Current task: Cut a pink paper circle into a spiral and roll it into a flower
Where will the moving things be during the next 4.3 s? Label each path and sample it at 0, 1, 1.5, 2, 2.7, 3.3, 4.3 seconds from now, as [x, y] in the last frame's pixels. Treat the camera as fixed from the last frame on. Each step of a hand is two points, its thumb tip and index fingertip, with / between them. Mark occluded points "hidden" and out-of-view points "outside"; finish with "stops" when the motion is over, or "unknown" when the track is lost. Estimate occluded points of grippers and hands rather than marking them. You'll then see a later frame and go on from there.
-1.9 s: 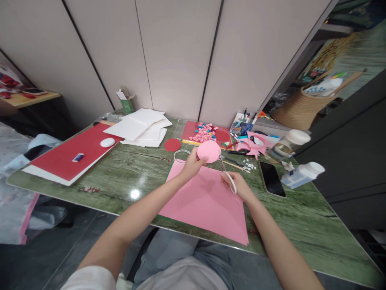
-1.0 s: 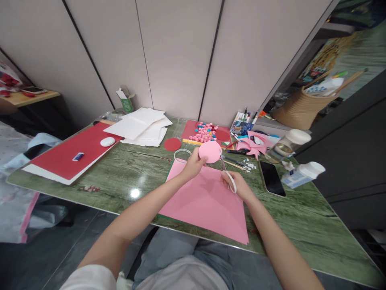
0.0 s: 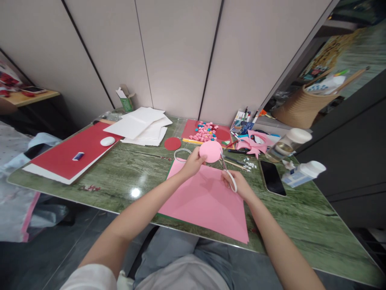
left hand: [207, 156]/[207, 152] [206, 155]/[206, 155] [204, 153]/[204, 156] stops

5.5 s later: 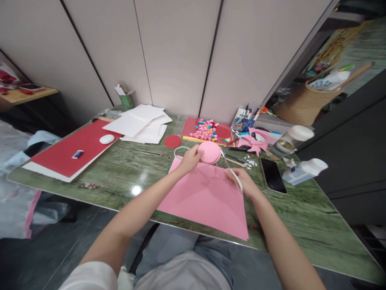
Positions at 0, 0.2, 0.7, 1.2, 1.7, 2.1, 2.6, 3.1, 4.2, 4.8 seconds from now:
pink paper circle: [209, 151] [209, 152] [209, 151] [209, 150] [209, 150] [209, 150] [206, 146] [205, 143] [210, 147] [210, 146]
white-handled scissors: [230, 170] [230, 170] [230, 169] [230, 169] [231, 168] [241, 164] [239, 163] [224, 169] [228, 168] [228, 167]
left hand: [203, 151]/[202, 154] [204, 152]/[203, 155] [204, 150]/[202, 154] [207, 152]/[206, 150] [208, 154]/[205, 149] [208, 156]/[205, 149] [204, 151]/[202, 147] [203, 148]/[201, 143] [209, 153]/[205, 147] [208, 152]/[205, 145]
right hand: [225, 171]/[228, 181] [225, 171]/[227, 181] [225, 171]/[228, 181] [225, 171]/[228, 181] [227, 169]/[228, 179] [248, 158]/[237, 164] [242, 162]/[225, 164] [225, 171]/[215, 174] [227, 169]/[217, 172] [227, 168]/[218, 171]

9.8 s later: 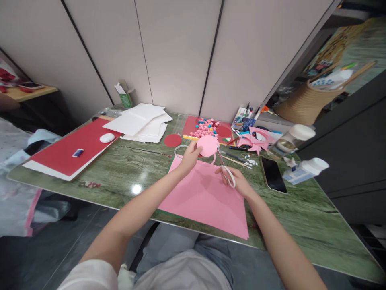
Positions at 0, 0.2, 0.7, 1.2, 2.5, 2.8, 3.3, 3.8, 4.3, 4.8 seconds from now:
left hand: [204, 147]/[205, 143] [210, 152]/[206, 144] [210, 155]/[208, 145] [208, 152]/[207, 145] [204, 151]/[206, 146] [203, 151]/[206, 147] [203, 153]/[206, 152] [201, 150]/[204, 148] [211, 154]/[210, 149] [211, 156]/[211, 149]

